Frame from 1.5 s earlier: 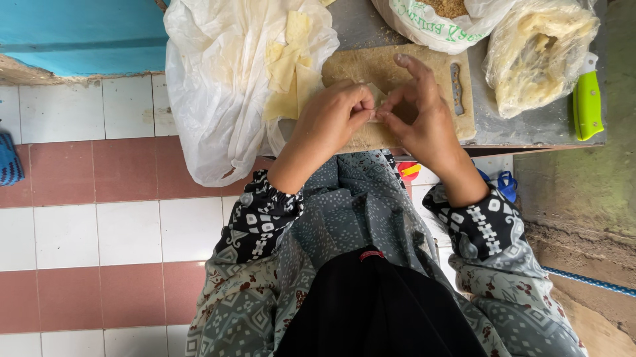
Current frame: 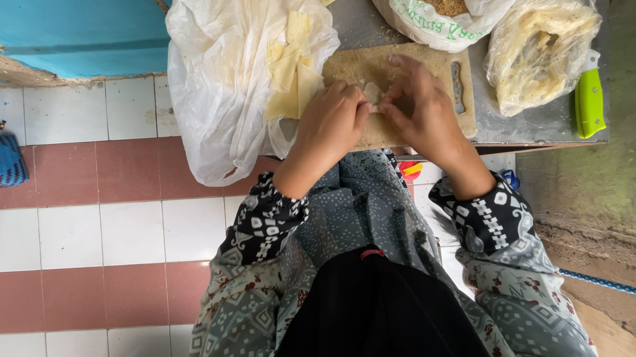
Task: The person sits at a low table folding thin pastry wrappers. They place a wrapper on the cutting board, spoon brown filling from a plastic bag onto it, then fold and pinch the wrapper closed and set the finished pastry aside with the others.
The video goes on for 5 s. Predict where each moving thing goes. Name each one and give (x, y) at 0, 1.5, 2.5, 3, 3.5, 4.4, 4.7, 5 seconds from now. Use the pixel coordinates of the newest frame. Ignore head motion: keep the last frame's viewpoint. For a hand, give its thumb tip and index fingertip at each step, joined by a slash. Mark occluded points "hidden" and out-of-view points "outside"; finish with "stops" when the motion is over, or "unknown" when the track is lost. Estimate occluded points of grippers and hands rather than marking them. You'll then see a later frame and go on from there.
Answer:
small folded pastry: (373, 97) (379, 100) (361, 90) hidden hidden hidden hidden hidden
thin pale pastry wrapper: hidden hidden hidden hidden hidden (360, 117) (422, 114) (395, 73)
stack of yellow pastry wrappers: (295, 91) (295, 91) (295, 91) (295, 91) (295, 91) (352, 75) (373, 60) (358, 41)
left hand: (366, 105)/(360, 102) (369, 103)/(371, 76) (305, 94)/(294, 43) (281, 99)/(259, 60) (278, 106)/(266, 80) (343, 94)/(348, 71) (380, 71)/(355, 59) (344, 42)/(340, 35)
right hand: (386, 108)/(395, 58) (382, 110)/(394, 64) (377, 92)/(376, 29) (348, 45)/outside unknown

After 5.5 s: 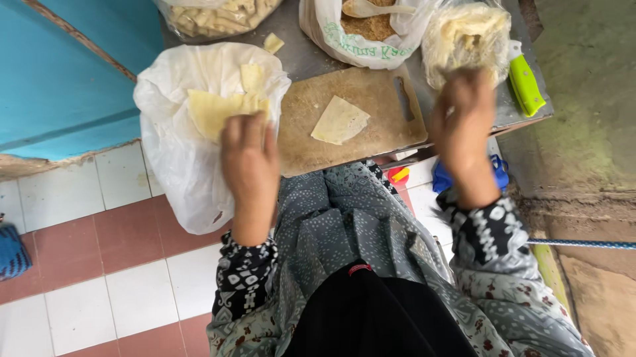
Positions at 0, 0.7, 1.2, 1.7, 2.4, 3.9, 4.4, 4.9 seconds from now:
white plastic spoon: (374, 9) hidden hidden hidden hidden (358, 9) (367, 8) (376, 8)
left hand: (271, 121)/(261, 110) (325, 128)/(309, 120) (337, 111)/(331, 100) (330, 122)/(324, 98) (327, 129)/(320, 123) (319, 129)/(319, 126) stops
right hand: (443, 100)/(435, 79) (472, 65)/(457, 55) (472, 68)/(462, 54) (508, 53)/(485, 40) (378, 120)/(354, 102) outside unknown

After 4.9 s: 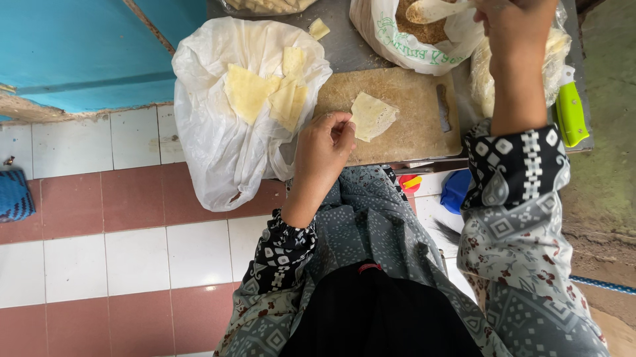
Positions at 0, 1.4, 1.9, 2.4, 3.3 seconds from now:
left hand: (352, 124)/(351, 120) (373, 127)/(375, 120) (369, 125)/(366, 122) (367, 127)/(360, 107) (367, 145)/(367, 122)
right hand: outside (479, 16)/(473, 14) (387, 109)/(394, 104) (378, 116)/(389, 87) (387, 126)/(383, 114)

